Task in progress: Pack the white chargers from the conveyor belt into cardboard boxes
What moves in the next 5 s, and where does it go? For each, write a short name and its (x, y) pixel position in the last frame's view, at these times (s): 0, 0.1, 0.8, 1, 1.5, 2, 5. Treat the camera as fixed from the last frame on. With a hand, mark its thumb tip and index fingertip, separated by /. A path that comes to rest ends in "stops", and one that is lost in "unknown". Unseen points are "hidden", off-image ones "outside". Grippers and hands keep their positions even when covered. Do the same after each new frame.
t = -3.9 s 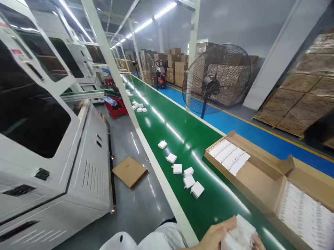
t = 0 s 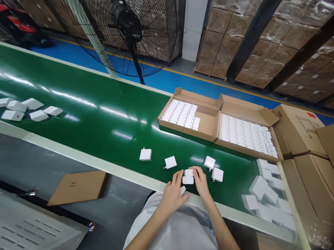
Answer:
white charger: (188, 180) (189, 184) (184, 182) (187, 182) (176, 183) (185, 182) hidden
white charger: (189, 172) (189, 177) (183, 176) (186, 176) (178, 176) (185, 176) hidden
white charger: (171, 162) (171, 162) (180, 165) (186, 170) (179, 169) (185, 169) hidden
white charger: (146, 155) (146, 155) (146, 155) (146, 155) (165, 153) (181, 160) hidden
left hand: (186, 191)/(184, 170) (189, 190)/(187, 169) (185, 186)/(176, 165) (191, 189)/(184, 162) (178, 184)/(179, 165) (183, 187)/(179, 164) unknown
right hand: (195, 168)/(190, 169) (197, 170)/(191, 172) (182, 167)/(182, 162) (184, 156)/(184, 161) (175, 156)/(173, 151) (181, 172)/(180, 155) (196, 119)/(197, 106)

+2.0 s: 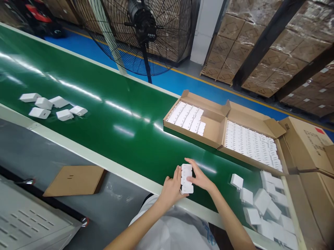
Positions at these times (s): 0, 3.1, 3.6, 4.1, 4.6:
white wiping cloth: hidden hidden hidden (181, 179) (217, 177)
right hand: (184, 178)/(184, 159) (201, 123)/(203, 111) (209, 108)/(202, 109) (253, 183)/(256, 176) (249, 184)/(256, 178)

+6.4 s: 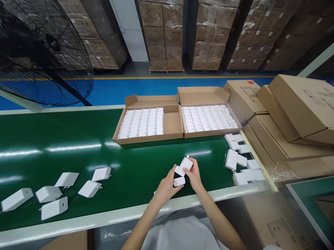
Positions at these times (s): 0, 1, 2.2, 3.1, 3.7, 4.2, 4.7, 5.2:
white wiping cloth: (156, 193) (139, 187) (165, 183) (193, 174) (164, 167) (127, 210) hidden hidden
white charger: (179, 181) (165, 183) (179, 182) (221, 181) hidden hidden hidden hidden
white charger: (180, 171) (164, 175) (177, 175) (212, 179) hidden hidden hidden hidden
white charger: (186, 164) (162, 168) (170, 171) (207, 180) hidden hidden hidden hidden
white charger: (231, 160) (224, 165) (175, 162) (192, 180) hidden hidden hidden hidden
white charger: (54, 208) (54, 208) (54, 208) (54, 208) (54, 208) (54, 208) (85, 192) (96, 206)
white charger: (67, 180) (67, 180) (67, 180) (67, 180) (67, 180) (67, 180) (67, 180) (149, 164)
left hand: (181, 184)/(177, 166) (166, 186)/(166, 167) (166, 189)/(168, 176) (184, 174)/(190, 161) (154, 176)/(159, 160) (133, 203)/(126, 196) (150, 191)/(142, 187) (156, 185)/(153, 188)
right hand: (185, 168)/(189, 161) (224, 168)/(219, 162) (182, 188)/(170, 162) (205, 172)/(190, 160) unknown

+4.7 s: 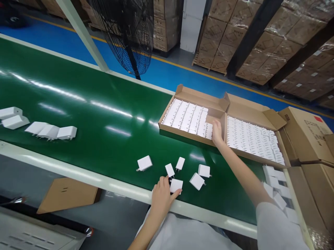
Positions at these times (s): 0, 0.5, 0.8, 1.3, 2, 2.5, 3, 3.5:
white wiping cloth: hidden hidden hidden (166, 188) (178, 186) (167, 187) (176, 183) (185, 189)
white charger: (176, 186) (191, 193) (187, 200) (197, 205) (204, 199) (193, 199) (207, 194) (221, 200)
white charger: (180, 163) (200, 166) (196, 188) (199, 191) (202, 186) (192, 187) (202, 184) (213, 187)
white charger: (170, 170) (170, 170) (170, 170) (170, 170) (204, 185) (194, 183) (204, 179) (219, 185)
white charger: (145, 163) (145, 163) (145, 163) (145, 163) (145, 163) (189, 162) (204, 174) (220, 179)
left hand: (177, 188)/(169, 179) (186, 186)/(182, 187) (179, 183)/(176, 183) (185, 202)/(194, 183) (201, 200)/(201, 173) (191, 198)/(192, 172) (199, 195)/(196, 168) (205, 194)/(204, 179)
right hand: (212, 123)/(212, 120) (203, 167)/(199, 163) (196, 192)/(197, 185) (208, 181)/(199, 170) (195, 168)/(192, 163) (186, 161)/(185, 159) (202, 201)/(199, 166) (211, 199)/(208, 171)

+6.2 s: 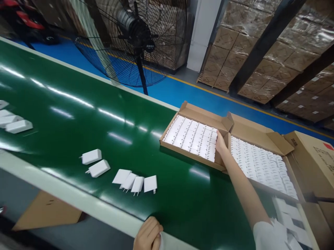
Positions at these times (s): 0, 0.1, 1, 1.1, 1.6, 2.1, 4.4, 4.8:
white wiping cloth: (161, 241) (157, 243) hidden hidden hidden hidden outside (159, 219)
white charger: (150, 183) (150, 183) (185, 231) (184, 232) (172, 226) (182, 224) hidden hidden
white charger: (138, 184) (138, 184) (179, 227) (179, 224) (168, 220) (178, 220) hidden hidden
white charger: (129, 181) (129, 181) (129, 181) (129, 181) (157, 197) (174, 216) hidden hidden
white charger: (122, 176) (122, 176) (122, 176) (122, 176) (122, 176) (144, 199) hidden hidden
left hand: (155, 231)/(164, 234) (152, 232)/(160, 232) (183, 234)/(182, 213) (186, 239)/(183, 211) (172, 224)/(159, 201) (187, 230)/(180, 195) (238, 247)/(247, 225) (154, 211)/(161, 200)

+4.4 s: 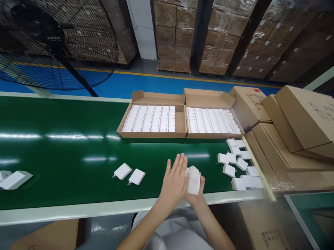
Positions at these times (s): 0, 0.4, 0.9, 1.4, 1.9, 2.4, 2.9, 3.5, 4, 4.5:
white wiping cloth: (193, 178) (129, 192) (131, 183) (131, 187) hidden hidden hidden hidden hidden (158, 188)
white charger: (137, 176) (137, 176) (137, 176) (137, 176) (162, 182) (178, 181) (186, 181) (196, 179) (164, 182) (177, 177)
white charger: (123, 171) (123, 171) (123, 171) (133, 172) (157, 191) (176, 189) (185, 190) (195, 186) (166, 189) (178, 183)
white charger: hidden hidden hidden hidden (223, 159) (220, 160) (216, 162) (194, 172) (167, 174) (178, 170)
white charger: hidden hidden hidden hidden (228, 170) hidden hidden (228, 169) (171, 165) (178, 163)
bunch of white chargers: hidden (180, 139) (178, 124) stops
left hand: (189, 177)/(192, 160) (121, 187)/(129, 179) (134, 179)/(131, 169) (139, 178)/(137, 172) (161, 193)/(154, 181) (176, 192)/(178, 177) (184, 192)/(187, 177) (192, 191)/(194, 165) (168, 192)/(163, 163) (181, 189)/(180, 164)

